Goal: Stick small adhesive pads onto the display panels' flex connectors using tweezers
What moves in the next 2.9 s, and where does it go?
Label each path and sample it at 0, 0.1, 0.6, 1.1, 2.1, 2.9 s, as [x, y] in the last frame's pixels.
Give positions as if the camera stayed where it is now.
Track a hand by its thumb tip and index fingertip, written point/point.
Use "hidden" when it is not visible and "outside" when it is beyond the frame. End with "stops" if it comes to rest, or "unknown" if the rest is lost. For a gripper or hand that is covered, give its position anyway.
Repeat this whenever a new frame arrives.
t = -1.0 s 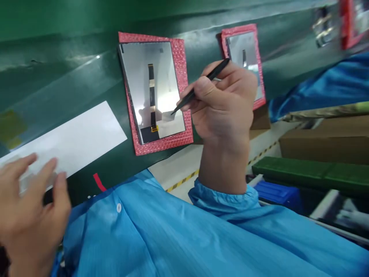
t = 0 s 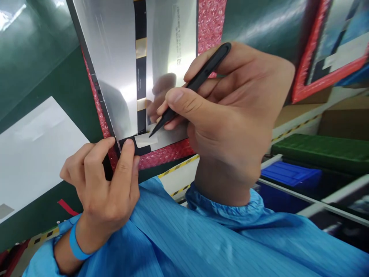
black tweezers: [189, 89] [189, 89] [189, 90] [189, 90] [192, 89] [225, 79]
grey adhesive pad: [145, 140] [145, 140] [145, 139] [145, 139] [144, 138] [139, 135]
left hand: [129, 161]/[130, 142] [131, 162]/[130, 144] [129, 163]/[132, 143] [130, 162]/[135, 144] [129, 161]/[141, 144] [162, 161]/[156, 129]
right hand: [154, 90]/[187, 88] [153, 89]/[185, 89] [154, 87]/[187, 90] [154, 87]/[183, 84] [157, 85]/[185, 86] [197, 63]/[220, 83]

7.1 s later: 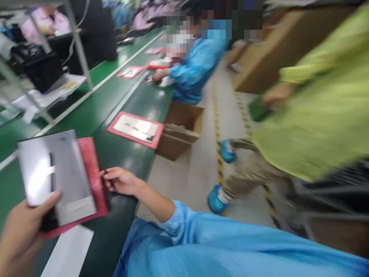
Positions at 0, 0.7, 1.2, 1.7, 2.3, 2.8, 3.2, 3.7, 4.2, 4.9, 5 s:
black tweezers: [105, 183] [125, 184] [56, 234] [37, 266] [36, 269] [37, 267] [37, 266] [46, 247] [120, 189] stops
display panel on pink bubble wrap: [58, 182] [111, 193] stops
yellow adhesive film piece: hidden hidden hidden outside outside outside outside outside [118, 210] [116, 214] [116, 213]
left hand: [75, 193]/[69, 196] [103, 220]/[103, 234] outside outside outside outside outside outside [87, 263]/[83, 251] [120, 230]/[115, 215] [120, 229]/[115, 215]
right hand: [100, 175]/[102, 177] [118, 185]/[121, 181] [47, 246]/[52, 242] outside/[34, 271] outside/[35, 275] [31, 276]/[35, 273] [32, 275]/[34, 273] [29, 255]/[49, 239] [111, 189]/[120, 184] [112, 192]/[120, 191] [113, 191]/[119, 191]

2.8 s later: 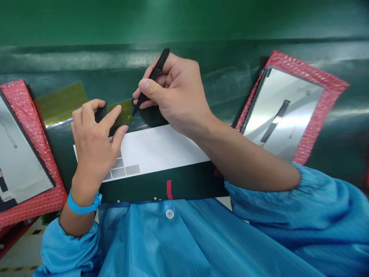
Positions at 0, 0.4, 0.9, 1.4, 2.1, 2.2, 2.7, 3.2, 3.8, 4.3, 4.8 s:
black tweezers: [151, 81] [150, 81] [231, 63] outside outside outside outside outside outside outside [349, 143]
yellow adhesive film piece: [130, 119] [129, 118] [169, 112] [296, 152] [277, 153] [276, 153] [281, 153] [284, 153] [252, 153] hidden hidden
left hand: [122, 127]/[120, 109] [123, 127]/[120, 109] [116, 122]/[116, 104] [208, 148]/[232, 135] [244, 162]/[270, 146] [246, 162]/[272, 147] [244, 162]/[270, 147] [246, 163]/[279, 148] [250, 175]/[275, 154] [250, 175]/[272, 152] [252, 179]/[262, 156]
right hand: [132, 83]/[146, 85] [132, 83]/[146, 84] [230, 33]/[228, 58] outside [359, 121]/[366, 137] [354, 122]/[367, 137] [362, 121]/[360, 134] [359, 123]/[365, 138] outside outside [352, 133]/[363, 141]

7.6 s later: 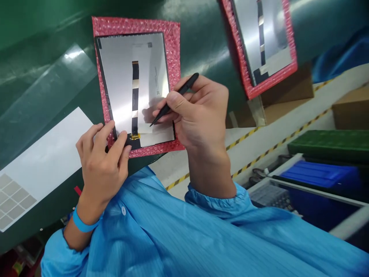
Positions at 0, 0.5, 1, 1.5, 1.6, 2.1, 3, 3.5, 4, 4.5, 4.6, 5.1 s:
black tweezers: [175, 99] [168, 102] [160, 105] [159, 105] [160, 105] [161, 104] [160, 103] [163, 102] [166, 103] [169, 103] stops
grey adhesive pad: [146, 128] [144, 135] [140, 138] stops
left hand: [125, 147]/[128, 134] [126, 149]/[130, 133] [128, 149]/[130, 134] [129, 149]/[131, 135] [129, 149]/[131, 135] [130, 150]/[134, 139] [129, 150]/[135, 139] [130, 150]/[139, 139] [129, 150]/[140, 138] [128, 149]/[138, 139] [128, 149]/[138, 140] [127, 149]/[134, 138]
right hand: [162, 88]/[174, 94] [151, 93]/[166, 98] [141, 104]/[158, 103] [141, 103]/[157, 106] [141, 102]/[157, 106] [144, 103]/[156, 105] [138, 102]/[157, 105] [141, 100]/[160, 107] [146, 99]/[164, 103] [146, 99]/[168, 103] [146, 99]/[167, 101] [149, 100]/[168, 104]

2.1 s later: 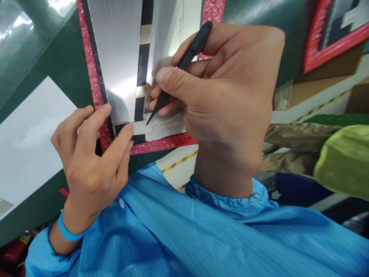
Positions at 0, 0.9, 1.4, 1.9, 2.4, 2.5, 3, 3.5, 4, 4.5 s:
black tweezers: [179, 72] [181, 71] [187, 66] [195, 70] [205, 67] [209, 66] [204, 71] [202, 72] [201, 73] [214, 70]
grey adhesive pad: [140, 128] [140, 127] [139, 126] [138, 126] [138, 127] [137, 128] [137, 125] [140, 126] [137, 125] [132, 126]
left hand: [126, 144]/[131, 131] [124, 145]/[132, 131] [125, 144]/[138, 131] [124, 144]/[141, 129] [123, 143]/[137, 131] [123, 143]/[137, 131] [121, 143]/[131, 129] [126, 143]/[136, 126] [127, 149]/[131, 127] [141, 154]/[150, 121]
right hand: [149, 71]/[170, 76] [141, 68]/[173, 74] [146, 63]/[179, 77] [159, 58]/[188, 70] [161, 56]/[198, 69] [162, 57]/[201, 64] [167, 59]/[194, 73] [162, 58]/[197, 77] [172, 69]/[201, 77] [193, 54]/[213, 64]

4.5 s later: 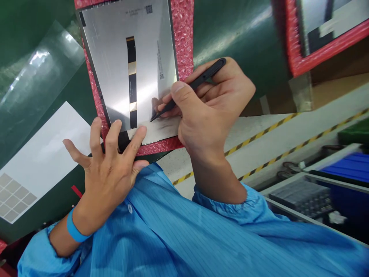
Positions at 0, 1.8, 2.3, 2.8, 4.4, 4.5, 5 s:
black tweezers: [188, 89] hidden [102, 67] outside [245, 10] [249, 4] outside
display panel on pink bubble wrap: hidden hidden outside hidden [132, 95] stops
left hand: [142, 158]/[146, 129] outside outside unknown

